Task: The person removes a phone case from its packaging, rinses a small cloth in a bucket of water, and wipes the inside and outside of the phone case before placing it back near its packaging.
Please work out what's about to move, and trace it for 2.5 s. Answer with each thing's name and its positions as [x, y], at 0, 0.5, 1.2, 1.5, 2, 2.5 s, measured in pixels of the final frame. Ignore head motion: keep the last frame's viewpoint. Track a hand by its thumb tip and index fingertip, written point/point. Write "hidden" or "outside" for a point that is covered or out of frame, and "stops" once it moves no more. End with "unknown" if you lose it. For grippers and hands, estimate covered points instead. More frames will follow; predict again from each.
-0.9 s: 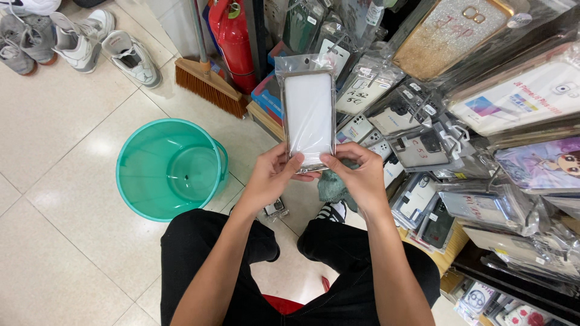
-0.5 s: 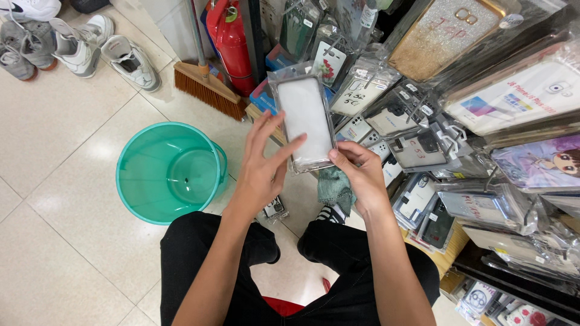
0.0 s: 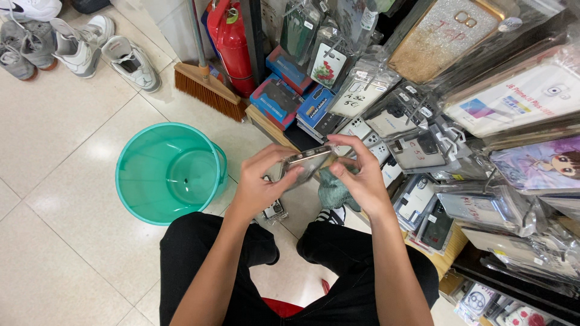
clear phone case in plastic packaging: [309, 166] [304, 172] [305, 172] [303, 175] [303, 183] [299, 186]
left hand: [304, 168]/[303, 158] [305, 169]/[301, 145] [308, 169]/[301, 144] [303, 161]/[297, 155] [303, 156]/[294, 160] [294, 152]/[285, 157]
right hand: [330, 160]/[329, 135] [324, 165]/[322, 153] [324, 163]/[323, 152] [325, 162]/[326, 159] [329, 156]/[331, 155] [325, 154]/[329, 160]

